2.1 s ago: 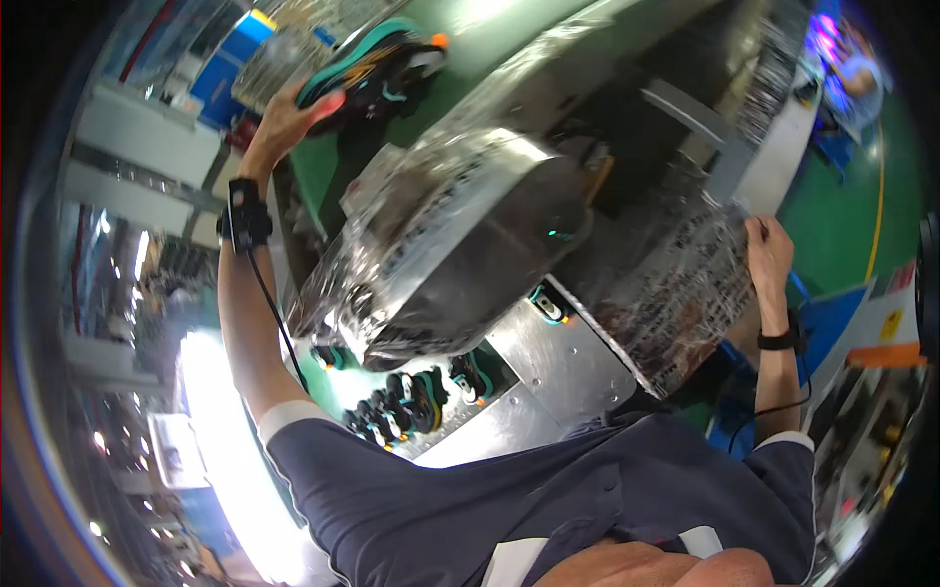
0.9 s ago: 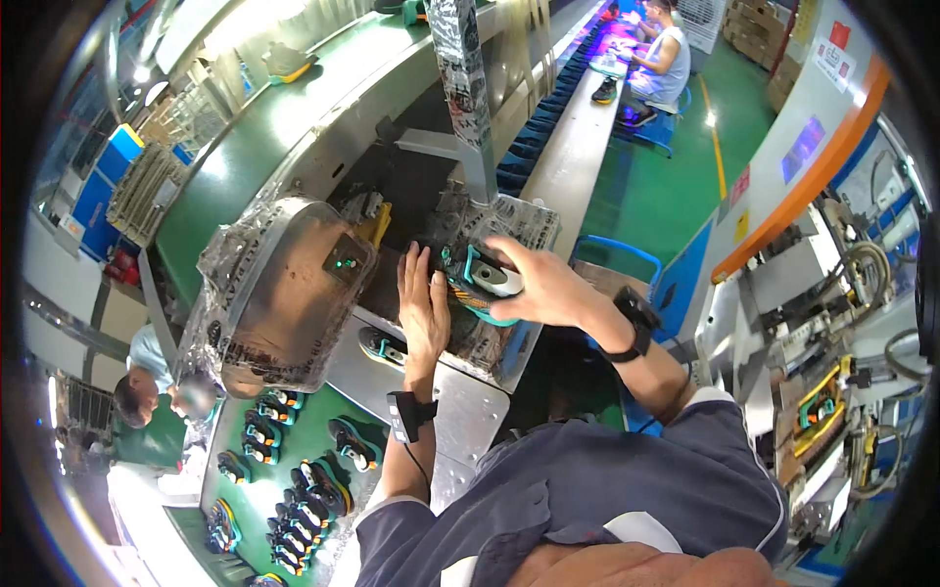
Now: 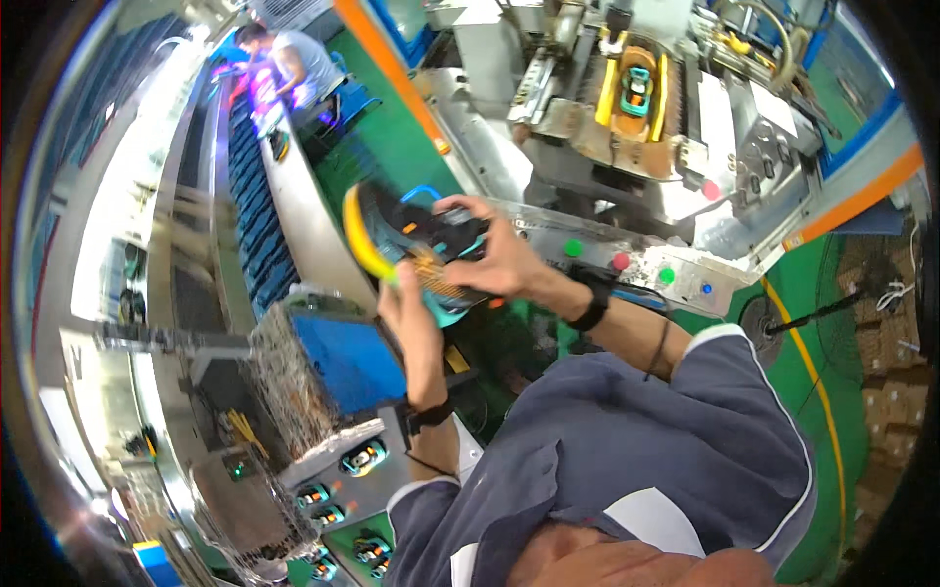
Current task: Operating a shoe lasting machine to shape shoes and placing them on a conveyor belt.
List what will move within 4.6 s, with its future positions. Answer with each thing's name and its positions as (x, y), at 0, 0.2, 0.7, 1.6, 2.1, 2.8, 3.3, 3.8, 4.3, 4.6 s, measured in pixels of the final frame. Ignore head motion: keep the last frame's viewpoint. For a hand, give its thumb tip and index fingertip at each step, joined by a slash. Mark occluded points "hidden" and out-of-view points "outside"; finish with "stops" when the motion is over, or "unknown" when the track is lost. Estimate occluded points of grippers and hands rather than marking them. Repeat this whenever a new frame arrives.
black sneaker with teal and yellow sole: (416, 249) (605, 156) (751, 155) (638, 94) (630, 86) stops
black sneaker with teal and yellow sole: (636, 88) (636, 88) (635, 82) (475, 167) (490, 298) (414, 506) (356, 538) (344, 545) stops
black sneaker with teal and yellow sole: (363, 456) (363, 456) (363, 456) (363, 456) (363, 456) (363, 456) (363, 456) (367, 449) (377, 452) (387, 480)
left hand: (401, 266)/(416, 256) (557, 152)/(566, 158) (646, 99)/(620, 81) (470, 214)/(452, 206) (502, 316)/(490, 318) (423, 497)/(426, 500) (365, 526)/(372, 533) (357, 449)/(344, 470) (381, 449)/(380, 458) (394, 469)/(391, 488)
right hand: (447, 273)/(445, 207) (620, 180)/(626, 146) (760, 170)/(775, 156) (632, 81)/(654, 76) (552, 227)/(549, 223) (402, 232)/(396, 218) (288, 271)/(290, 253) (294, 260)/(293, 243) (283, 274)/(287, 255) (281, 280)/(285, 263)

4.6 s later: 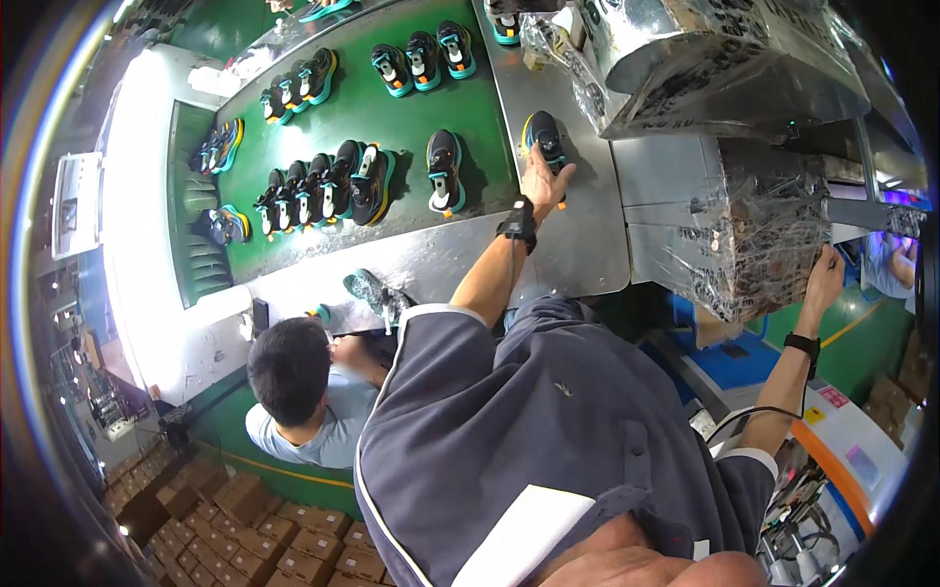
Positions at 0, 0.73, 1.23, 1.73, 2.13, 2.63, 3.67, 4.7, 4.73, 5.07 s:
black sneaker with teal and yellow sole: (545, 147) (583, 167) stops
black sneaker with teal and yellow sole: (445, 172) (523, 147) (537, 153) (549, 166) stops
black sneaker with teal and yellow sole: hidden hidden hidden hidden hidden hidden (810, 259) (736, 488) (723, 501) (632, 568)
left hand: (559, 168)/(529, 145) (528, 168)/(512, 156) (542, 162)/(516, 137) (426, 64)/(412, 44) unknown
right hand: (828, 246)/(830, 251) (826, 249)/(832, 255) (826, 253)/(830, 256) (813, 253)/(823, 255) (812, 250)/(828, 248) (806, 247)/(824, 247) (817, 325)/(844, 274) (712, 514)/(726, 521) (703, 521)/(714, 529) (624, 571)/(619, 578)

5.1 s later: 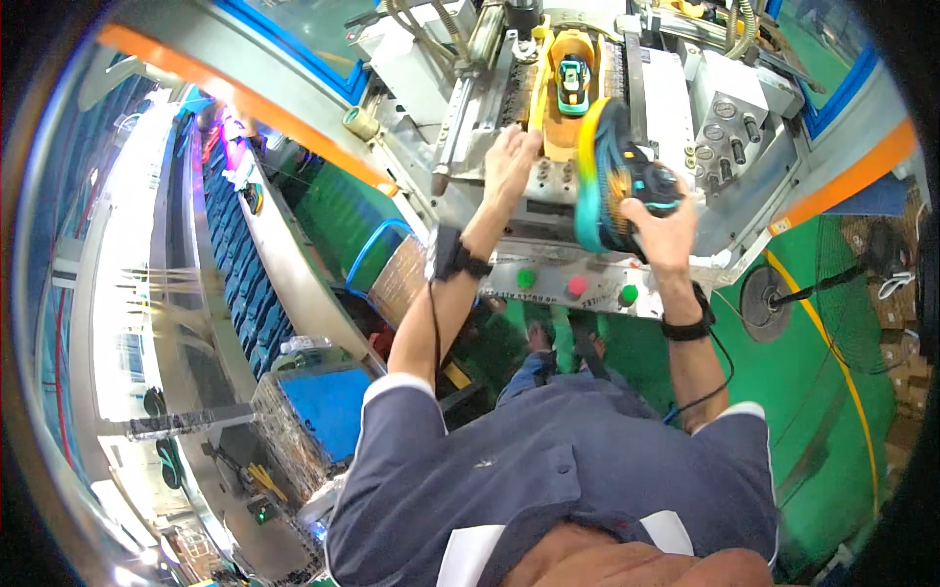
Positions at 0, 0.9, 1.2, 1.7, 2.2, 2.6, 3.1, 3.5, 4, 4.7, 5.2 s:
black sneaker with teal and yellow sole: (573, 81) (515, 143) (403, 243) (443, 403) (452, 530) (426, 526) stops
black sneaker with teal and yellow sole: (620, 179) (594, 87) (579, 93) (562, 85) stops
black sneaker with teal and yellow sole: hidden hidden hidden hidden hidden hidden hidden (235, 566) (219, 536) (283, 436) (619, 193)
left hand: (533, 133)/(519, 126) (508, 161)/(504, 150) (407, 287)/(393, 268) (453, 407)/(452, 404) (458, 525)/(461, 528) (433, 515)/(435, 527) outside (232, 565)/(241, 574) (244, 548)/(230, 548) (277, 447)/(261, 413) (532, 138)/(514, 113)
right hand: (627, 205)/(653, 174) (592, 71)/(614, 65) (567, 78)/(587, 65) (501, 262)/(498, 256) (509, 252)/(507, 243) (416, 276)/(414, 262) (280, 389)/(269, 383) (286, 412)/(270, 407) (287, 414)/(273, 408) (327, 426)/(275, 406) (623, 233)/(644, 189)

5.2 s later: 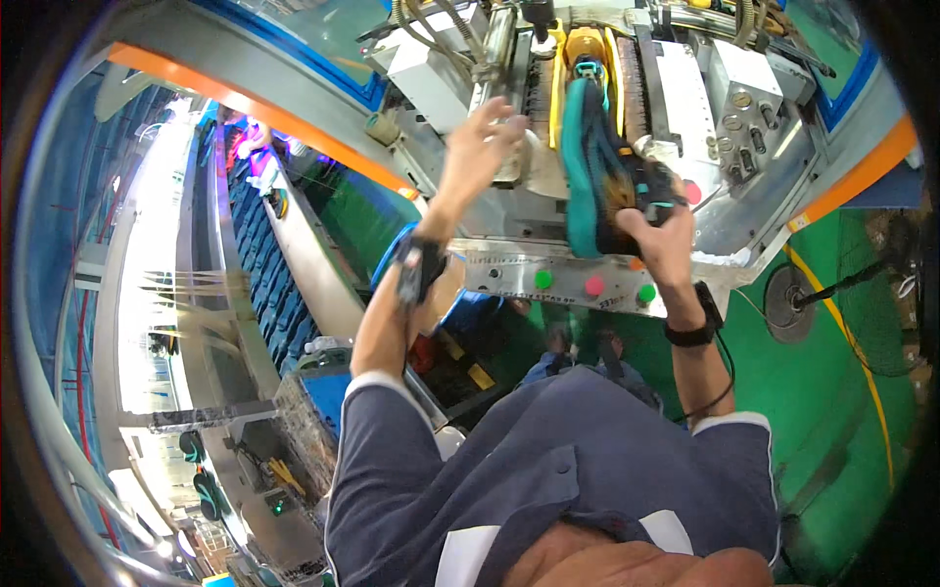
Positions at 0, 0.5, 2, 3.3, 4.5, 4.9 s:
black sneaker with teal and yellow sole: (587, 73) (576, 79) (432, 447) (403, 545) hidden hidden
black sneaker with teal and yellow sole: (614, 173) (722, 165) (578, 78) stops
black sneaker with teal and yellow sole: hidden hidden hidden hidden (205, 497) (292, 439)
left hand: (520, 125)/(503, 102) (595, 92)/(562, 81) (446, 449)/(446, 446) (422, 530)/(418, 539) (188, 511)/(185, 514) (274, 457)/(272, 457)
right hand: (619, 214)/(640, 166) (735, 195)/(760, 183) (528, 251)/(523, 247) (296, 305)/(304, 290) (284, 389)/(271, 374) (297, 440)/(270, 424)

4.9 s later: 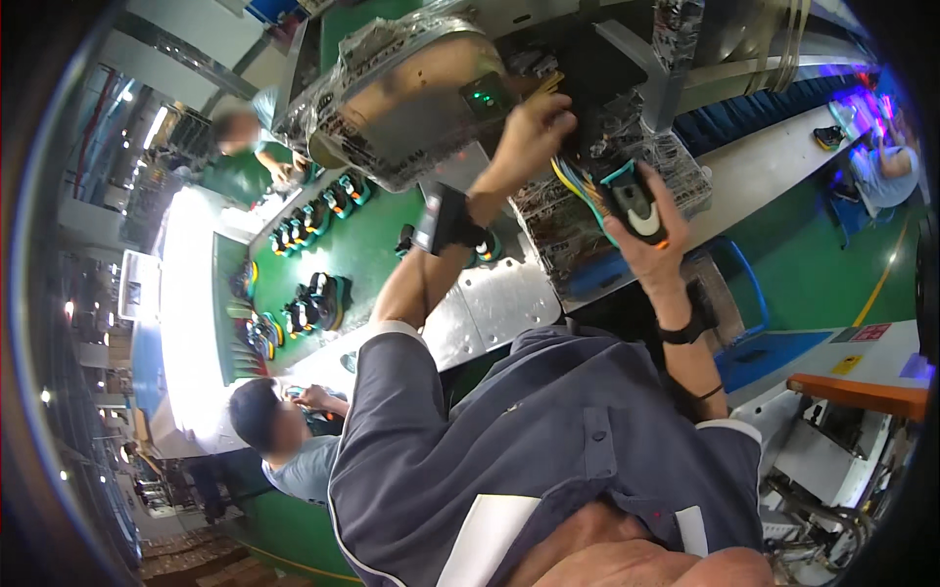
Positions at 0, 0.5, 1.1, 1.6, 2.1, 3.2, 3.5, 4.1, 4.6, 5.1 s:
black sneaker with teal and yellow sole: (743, 572) (743, 572) (743, 572) (743, 572) (746, 566) (673, 458) (604, 436) (415, 270) (376, 202) (393, 171)
black sneaker with teal and yellow sole: (609, 183) (604, 190) (702, 313) outside outside (738, 574) stops
left hand: (570, 115)/(565, 101) (581, 176)/(572, 145) (674, 300)/(692, 297) (744, 570)/(747, 558) (737, 570)/(755, 557) (656, 462)/(663, 443) (591, 436)/(593, 424) (413, 276)/(412, 272) (381, 203)/(373, 207) (407, 178)/(388, 177)
right hand: (612, 216)/(646, 160) (603, 197)/(631, 152) (676, 362)/(739, 357) outside outside (695, 498)/(702, 495) (685, 471)/(691, 466) (738, 320)/(753, 309) (765, 200)/(778, 212) (783, 216)/(789, 234)

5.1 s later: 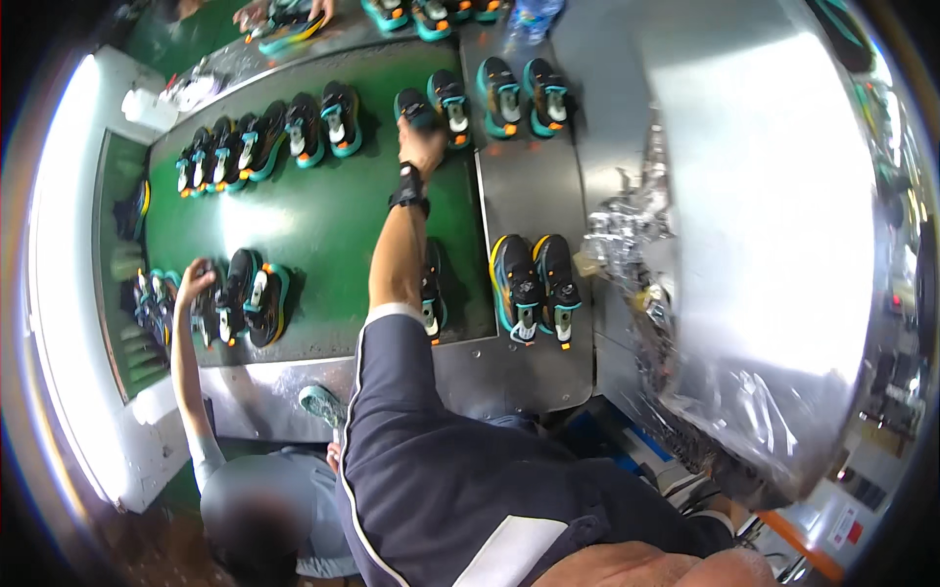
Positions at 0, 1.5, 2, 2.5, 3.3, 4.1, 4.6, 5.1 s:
black sneaker with teal and yellow sole: (647, 576) (647, 576) (647, 576) (647, 576) (647, 576) (647, 568) (671, 565) (682, 526)
black sneaker with teal and yellow sole: hidden hidden (774, 456) (768, 451) outside outside (646, 572) outside
right hand: (783, 390)/(776, 395) (781, 390)/(790, 380) (740, 437)/(773, 417) (745, 414)/(768, 398) (664, 583)/(676, 584) outside (647, 576)/(639, 580) (662, 557)/(662, 558)

